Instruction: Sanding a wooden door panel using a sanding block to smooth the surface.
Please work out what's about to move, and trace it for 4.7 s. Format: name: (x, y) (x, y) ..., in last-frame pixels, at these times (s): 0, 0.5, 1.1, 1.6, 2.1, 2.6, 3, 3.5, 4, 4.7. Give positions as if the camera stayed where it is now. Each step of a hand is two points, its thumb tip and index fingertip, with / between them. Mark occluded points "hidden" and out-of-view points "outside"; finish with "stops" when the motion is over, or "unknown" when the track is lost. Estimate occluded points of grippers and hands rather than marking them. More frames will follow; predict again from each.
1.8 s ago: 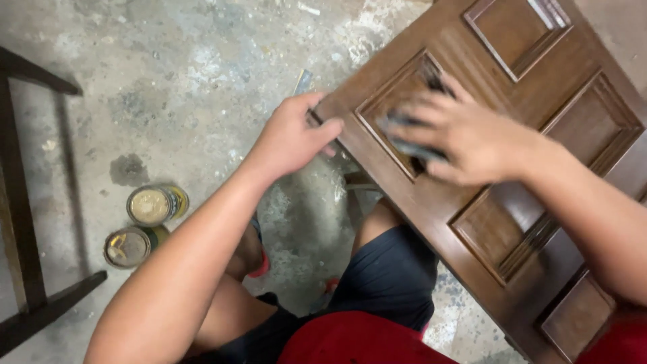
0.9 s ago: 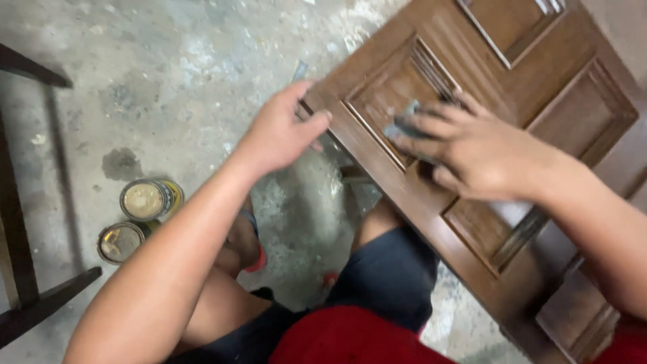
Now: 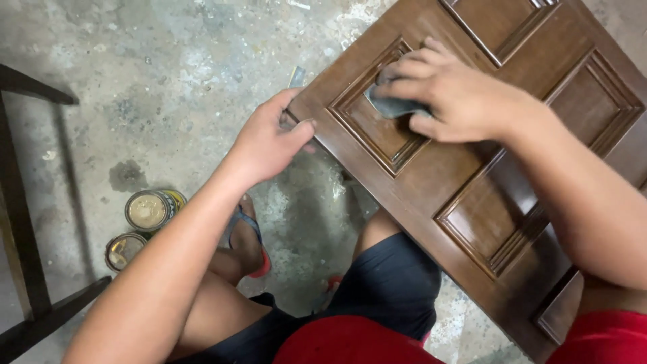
gray folded sandpaper pad: (392, 100) (503, 125) (381, 97) (391, 109) (417, 78) (391, 105) (402, 107) (388, 99) (387, 93) (378, 97)
left hand: (313, 122)/(316, 95) (473, 155)/(480, 91) (373, 130)/(385, 130) (361, 135)/(374, 150) (398, 114)/(403, 113) (377, 130)/(407, 125) (379, 122)/(412, 116) (371, 111)/(407, 114) (363, 119)/(387, 125) (353, 124)/(372, 131)
right hand: (413, 126)/(381, 98) (500, 148)/(461, 123) (544, 282)/(579, 250) (529, 266)/(568, 251) (531, 263)/(569, 251) (527, 262)/(566, 252) (527, 264)/(565, 252) (528, 261)/(564, 251) (526, 259)/(562, 250) (527, 256)/(563, 248)

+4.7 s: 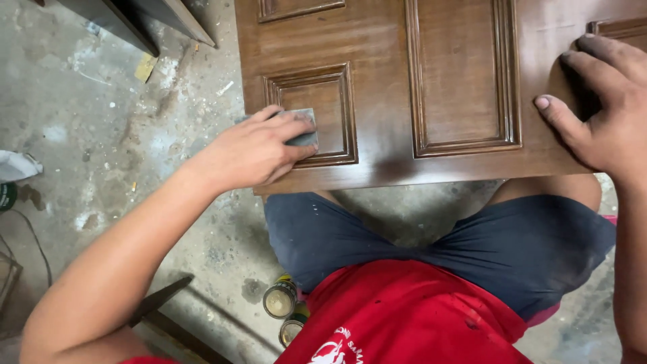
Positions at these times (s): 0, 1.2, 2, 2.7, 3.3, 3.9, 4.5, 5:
gray folded sandpaper pad: (295, 128) (270, 136) (361, 51) (358, 82) (346, 63) (354, 91) (322, 150) (293, 159)
left hand: (299, 162)/(317, 149) (255, 147)/(274, 119) (329, 200)/(290, 172) (327, 200)/(287, 170) (329, 196)/(286, 169) (330, 196)/(288, 165) (318, 196)/(274, 164) (323, 193)/(256, 151)
right hand: (539, 97)/(566, 57) (492, 127)/(517, 69) (366, 80)/(346, 67) (368, 152)/(353, 142) (360, 119)/(339, 118) (361, 161)/(357, 158) (322, 168)/(313, 164) (288, 171)/(296, 175)

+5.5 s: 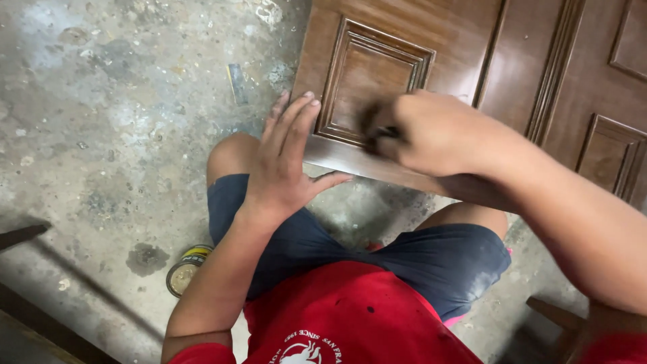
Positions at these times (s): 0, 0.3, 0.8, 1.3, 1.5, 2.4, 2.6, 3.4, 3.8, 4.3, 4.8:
gray folded sandpaper pad: (384, 132) (349, 121) (369, 31) (376, 11) (350, 7) (347, 88) (380, 2) (314, 82) (316, 113) (314, 137) (333, 56)
left hand: (357, 175)/(319, 107) (352, 175)/(320, 109) (345, 171)/(322, 131) (341, 172)/(313, 136) (339, 170)/(305, 128) (343, 172)/(294, 120) (343, 178)/(299, 123) (301, 110)/(328, 58) (310, 101)/(342, 89) (288, 132)/(337, 102) (318, 51)/(354, 52)
right hand: (378, 144)/(372, 151) (349, 135)/(360, 137) (367, 43)/(391, 48) (360, 93)/(335, 81) (347, 68)/(322, 73) (337, 140)/(317, 130) (342, 70)/(334, 54) (557, 175)/(581, 161) (527, 168)/(538, 161) (520, 168)/(540, 156) (526, 165)/(545, 152)

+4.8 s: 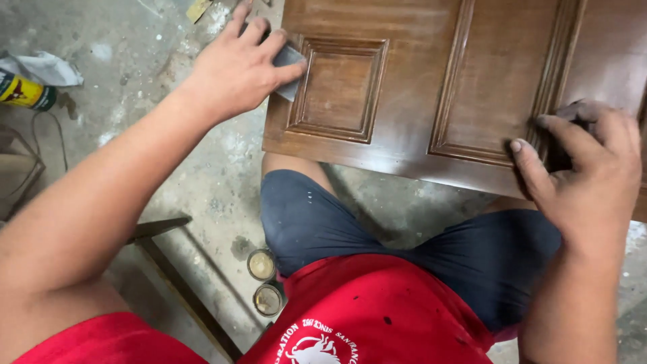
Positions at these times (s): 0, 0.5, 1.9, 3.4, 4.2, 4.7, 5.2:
gray folded sandpaper pad: (286, 71) (296, 66) (309, 72) (304, 82) (413, 153) (355, 20) (351, 23)
left hand: (273, 70)/(304, 64) (292, 85)/(299, 59) (310, 87)/(315, 74) (311, 116)/(308, 95) (391, 160)/(388, 142) (322, 149)/(294, 125) (297, 142)/(270, 98)
right hand: (515, 138)/(539, 119) (513, 143)/(544, 120) (517, 153)/(545, 126) (517, 150)/(546, 125) (413, 165)/(435, 149) (346, 48)/outside (348, 43)/(352, 2)

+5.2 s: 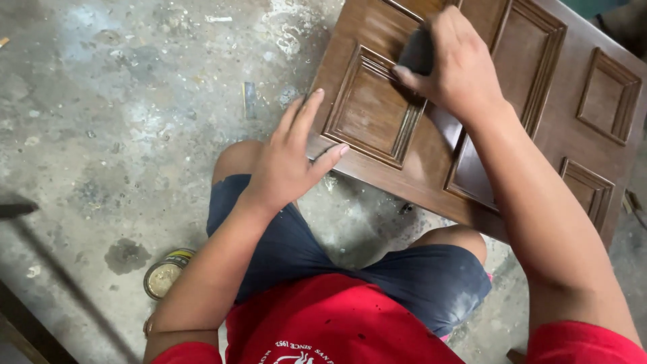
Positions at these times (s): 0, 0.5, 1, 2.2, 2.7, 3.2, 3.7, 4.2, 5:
gray folded sandpaper pad: (417, 55) (421, 61) (419, 43) (408, 48) (457, 76) (398, 88) (374, 81) (385, 84) (481, 65)
left hand: (344, 149)/(320, 92) (338, 146)/(321, 95) (340, 146)/(324, 98) (343, 143)/(326, 95) (342, 142)/(324, 95) (338, 143)/(322, 96) (338, 142)/(322, 94) (339, 143)/(324, 93) (347, 143)/(344, 96)
right hand: (399, 69)/(431, 39) (406, 80)/(434, 45) (399, 67)/(413, 20) (429, 60)/(397, 49) (468, 92)/(436, 69) (400, 115)/(389, 71) (375, 109)/(368, 61) (385, 103)/(375, 65) (482, 81)/(458, 63)

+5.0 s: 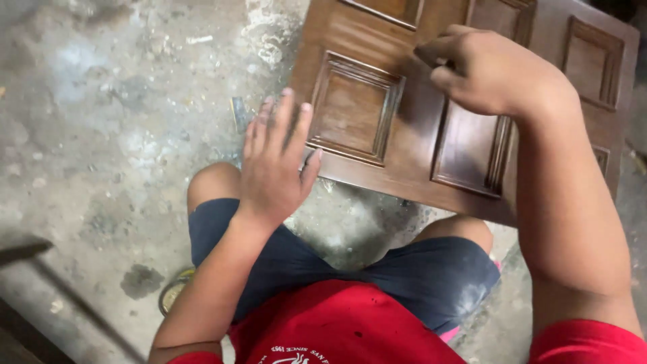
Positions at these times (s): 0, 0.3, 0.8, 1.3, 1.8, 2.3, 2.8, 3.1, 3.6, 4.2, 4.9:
gray folded sandpaper pad: (437, 59) (509, 92) (645, 225) (603, 273) (595, 283) (553, 258) (495, 222) (323, 201) (203, 179) hidden hidden
left hand: (320, 151)/(308, 107) (382, 222)/(390, 165) (284, 188)/(260, 144) (283, 165)/(273, 117) (253, 173)/(245, 155) (276, 168)/(269, 115) (401, 296)/(392, 207) (324, 202)/(323, 193) (221, 211)/(207, 180) outside outside
right hand: (439, 75)/(416, 59) (520, 117)/(498, 91) outside (624, 283)/(630, 290) (611, 288)/(604, 298) unknown

